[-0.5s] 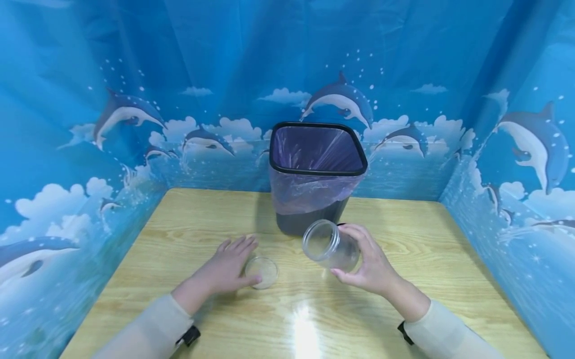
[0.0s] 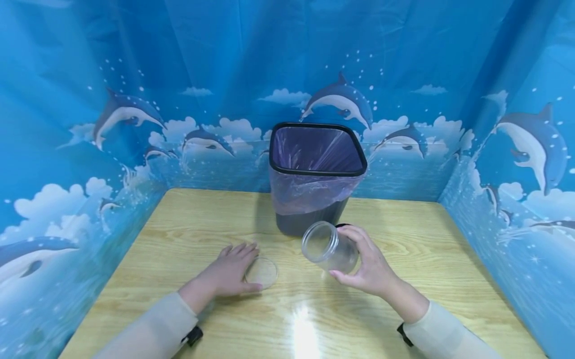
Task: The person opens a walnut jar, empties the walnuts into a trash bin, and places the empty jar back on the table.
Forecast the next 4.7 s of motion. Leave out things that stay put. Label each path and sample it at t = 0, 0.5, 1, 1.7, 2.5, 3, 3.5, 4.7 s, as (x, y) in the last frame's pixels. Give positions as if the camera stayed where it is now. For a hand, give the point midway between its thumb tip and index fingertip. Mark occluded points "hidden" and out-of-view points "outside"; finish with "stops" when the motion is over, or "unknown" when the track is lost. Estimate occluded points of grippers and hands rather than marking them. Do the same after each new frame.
translucent round lid: (262, 272) (263, 272) (264, 272) (263, 271) (267, 262) (273, 256) (278, 254) (283, 252)
left hand: (260, 268) (261, 271) (262, 272) (261, 272) (265, 261) (272, 258) (278, 254) (284, 251)

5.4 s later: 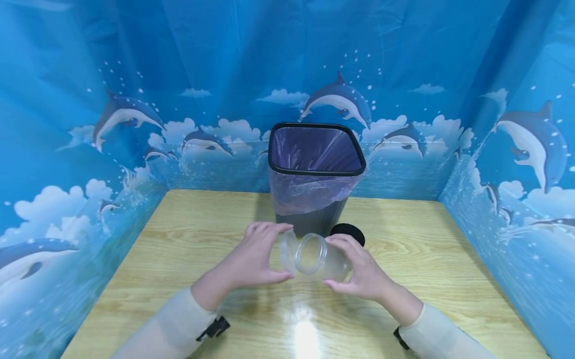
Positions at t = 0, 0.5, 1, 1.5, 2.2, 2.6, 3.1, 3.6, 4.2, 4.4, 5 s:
translucent round lid: (287, 252) (293, 254) (302, 256) stops
left hand: (292, 251) (299, 254) (305, 255) (309, 255) (310, 255) (310, 256) (310, 259) (309, 256) stops

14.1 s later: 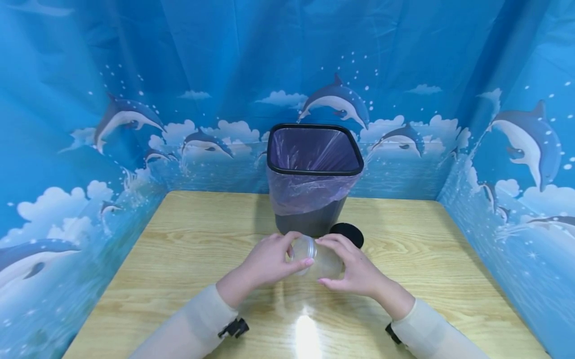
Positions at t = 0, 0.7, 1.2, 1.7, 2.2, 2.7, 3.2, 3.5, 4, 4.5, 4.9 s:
clear plastic jar: (318, 259) (318, 259) (318, 259) (318, 259) (317, 260) (315, 261) (311, 261) (309, 261) (303, 261) (294, 259) (289, 254)
translucent round lid: (304, 255) (303, 256) (303, 256) (303, 257) (302, 257) (300, 258) (298, 259) (295, 259) (289, 258) (281, 255) (278, 250)
left hand: (307, 247) (310, 253) (309, 255) (310, 256) (309, 256) (306, 257) (304, 258) (302, 258) (296, 257) (288, 254) (284, 249)
right hand: (317, 262) (318, 262) (317, 263) (317, 263) (316, 264) (315, 265) (315, 264) (317, 262) (322, 259) (328, 257) (336, 250)

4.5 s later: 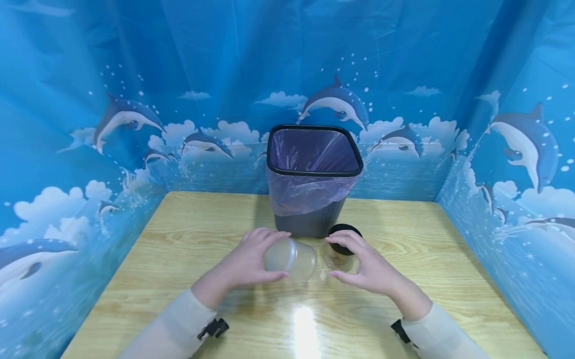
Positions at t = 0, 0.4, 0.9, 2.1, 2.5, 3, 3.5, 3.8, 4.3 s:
clear plastic jar: (294, 259) (288, 254) (284, 252) stops
translucent round lid: (280, 255) (278, 250) (276, 246) (280, 243) stops
left hand: (288, 254) (284, 250) (283, 244) (288, 240) stops
right hand: (327, 257) (335, 250) (341, 244) (353, 236) (355, 236) (357, 235) (358, 236) (357, 238) (355, 241)

